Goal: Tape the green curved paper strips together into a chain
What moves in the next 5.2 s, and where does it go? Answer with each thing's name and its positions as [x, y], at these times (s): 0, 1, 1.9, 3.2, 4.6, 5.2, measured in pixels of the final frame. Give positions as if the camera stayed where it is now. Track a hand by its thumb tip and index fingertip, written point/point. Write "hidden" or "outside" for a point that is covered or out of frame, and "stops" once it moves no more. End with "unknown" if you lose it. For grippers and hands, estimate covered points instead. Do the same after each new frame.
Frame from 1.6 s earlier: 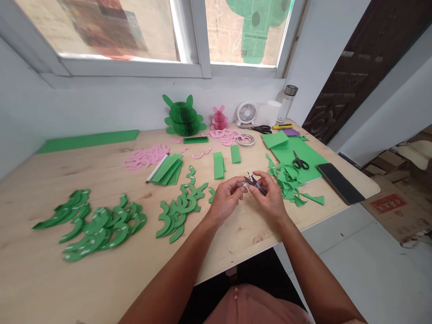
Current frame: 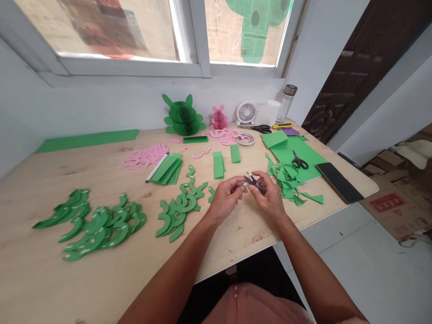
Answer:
blue thread snips: [256, 184] [259, 183] [249, 187] [242, 194] [251, 188] [249, 189]
left hand: [247, 188]/[252, 182] [247, 187]/[251, 176] [237, 179]/[239, 177] [233, 180]/[232, 181] [206, 190]/[205, 185] [205, 219]/[207, 213]
right hand: [250, 188]/[252, 175] [254, 185]/[260, 170] [246, 192]/[249, 173] [241, 199]/[239, 178] [248, 190]/[249, 179] [251, 185]/[248, 181]

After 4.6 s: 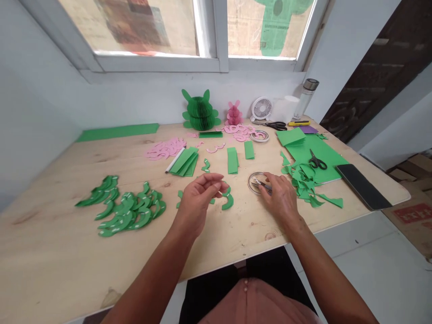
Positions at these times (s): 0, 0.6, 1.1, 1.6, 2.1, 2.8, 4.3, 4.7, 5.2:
green curved paper strip: [229, 200] [229, 200] [229, 200] [229, 200] [229, 200] [228, 187] [211, 164] [215, 165] [214, 166]
left hand: [223, 184]/[222, 179] [221, 211]/[222, 206] [221, 214]/[223, 211] [221, 214]/[224, 212] [220, 212]/[225, 207] [223, 206]/[228, 203] [208, 176]/[211, 176] [210, 179]/[214, 179] [211, 180]/[214, 180]
right hand: [262, 187]/[263, 176] [266, 182]/[264, 178] [231, 210]/[229, 208] [227, 213]/[227, 215] [236, 197]/[239, 196] [234, 194]/[242, 177] [212, 177]/[212, 179] [212, 178]/[213, 182] [212, 178]/[213, 183]

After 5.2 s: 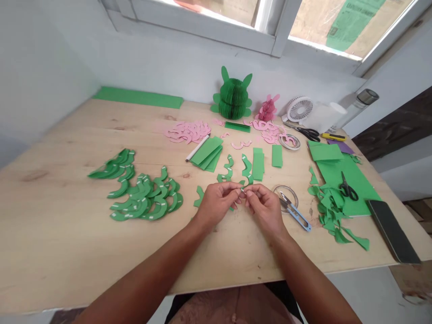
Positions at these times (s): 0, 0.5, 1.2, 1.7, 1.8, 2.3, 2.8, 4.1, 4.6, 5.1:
right hand: [246, 191]/[244, 194] [245, 191]/[244, 194] [246, 190]/[244, 194] [246, 191]/[244, 194] [246, 191]/[244, 194] [246, 191]/[243, 193] [247, 190]/[244, 194] [245, 192]/[240, 194] [253, 188]/[250, 183] [251, 189]/[249, 192]

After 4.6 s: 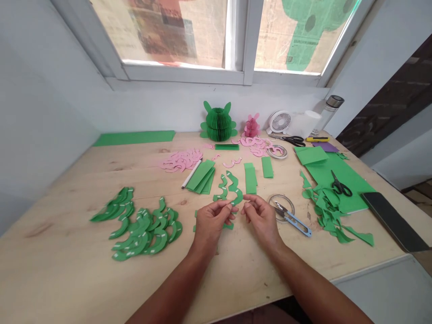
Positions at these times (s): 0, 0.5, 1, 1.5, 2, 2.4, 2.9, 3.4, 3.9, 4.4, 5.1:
green curved paper strip: [236, 191] [241, 191] [243, 193] [247, 195] [250, 203] [234, 222] [237, 224] [239, 210] [243, 206] [237, 215] [188, 233]
left hand: [234, 206]/[234, 204] [237, 206]/[237, 202] [242, 212]/[240, 218] [244, 215]/[242, 220] [228, 211]/[225, 218] [230, 239]/[223, 244] [239, 239]/[232, 243] [245, 230]/[232, 200] [243, 219]/[236, 202] [240, 215]/[234, 215] [187, 228]/[183, 231]
right hand: [245, 202]/[242, 198] [243, 204]/[242, 207] [245, 200]/[243, 205] [247, 199]/[247, 207] [253, 196]/[247, 199] [236, 219]/[234, 231] [239, 223]/[241, 230] [243, 211]/[244, 220] [245, 207]/[245, 215] [240, 213]/[243, 222] [238, 214]/[237, 222]

